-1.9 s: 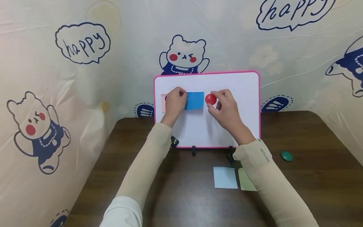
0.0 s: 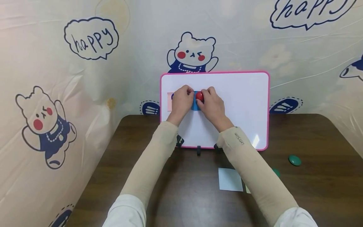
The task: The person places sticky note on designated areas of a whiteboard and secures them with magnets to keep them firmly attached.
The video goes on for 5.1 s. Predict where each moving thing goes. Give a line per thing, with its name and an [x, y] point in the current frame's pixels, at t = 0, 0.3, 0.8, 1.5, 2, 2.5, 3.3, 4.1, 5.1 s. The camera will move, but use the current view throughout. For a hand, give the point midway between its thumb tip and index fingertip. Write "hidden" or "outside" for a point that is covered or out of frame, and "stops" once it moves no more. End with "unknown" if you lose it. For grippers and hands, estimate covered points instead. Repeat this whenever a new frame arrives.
left hand: [188, 92] [188, 92] [188, 92] [188, 104] [191, 122] [198, 139] [216, 169] [215, 168] [214, 162]
right hand: [193, 96] [194, 96] [194, 96] [209, 102] [233, 118] [259, 134] [300, 152] [289, 158] [293, 162]

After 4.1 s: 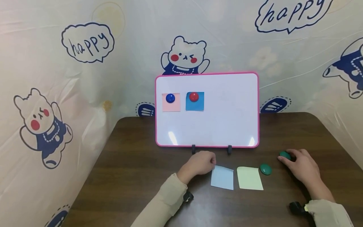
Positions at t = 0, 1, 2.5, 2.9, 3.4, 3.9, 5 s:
light blue sticky note: [222, 178] [221, 170] [214, 152] [215, 144] [216, 133] [218, 126] [220, 110]
left hand: [208, 165] [207, 159] [199, 142] [200, 135] [201, 124] [203, 117] [206, 101]

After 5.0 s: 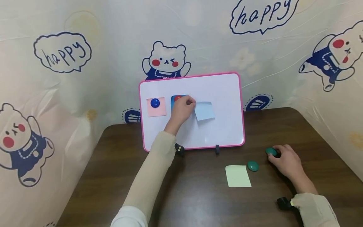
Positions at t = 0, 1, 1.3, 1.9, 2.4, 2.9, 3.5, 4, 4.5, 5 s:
light blue sticky note: [204, 111] [205, 105] stops
green round magnet: [271, 152] [272, 152] [271, 152] [271, 152] [271, 151] [271, 150] [266, 146] [256, 138] [245, 132] [238, 123]
left hand: [190, 103] [189, 98] [190, 97] [187, 90] [191, 96] [191, 96] [191, 96] [191, 99] stops
right hand: [267, 153] [267, 152] [267, 152] [267, 152] [267, 152] [267, 151] [260, 145] [251, 139] [241, 133] [233, 124]

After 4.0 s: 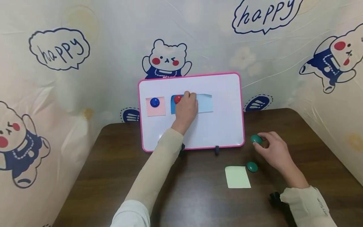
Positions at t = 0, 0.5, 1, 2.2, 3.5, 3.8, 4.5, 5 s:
green round magnet: [256, 139] [246, 132] [239, 124] [208, 105] [204, 98] stops
left hand: [191, 99] [191, 100] [192, 99] [192, 100] [192, 100] [192, 100] [192, 103] [200, 132]
right hand: [252, 140] [241, 134] [234, 125] [202, 105] [199, 97] [198, 98] [209, 101] [233, 129]

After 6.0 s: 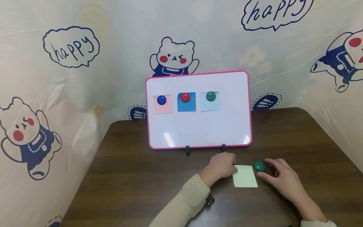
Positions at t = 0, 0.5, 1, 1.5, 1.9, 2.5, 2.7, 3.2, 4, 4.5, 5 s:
light green sticky note: [244, 176] [243, 175] [240, 166] [238, 161] [237, 159] [237, 153] [239, 150] [241, 143] [237, 114] [238, 106] [239, 102]
left hand: [229, 168] [228, 165] [225, 155] [222, 151] [221, 149] [222, 141] [222, 138] [223, 130] [220, 105] [221, 96] [221, 93]

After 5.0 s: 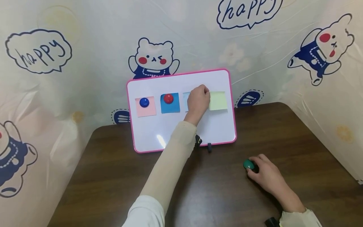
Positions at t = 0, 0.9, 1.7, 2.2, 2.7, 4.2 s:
green round magnet: [249, 165] [249, 165] [249, 165] [247, 158] [235, 132] hidden
right hand: [244, 165] [244, 165] [243, 165] [242, 159] [231, 133] unknown

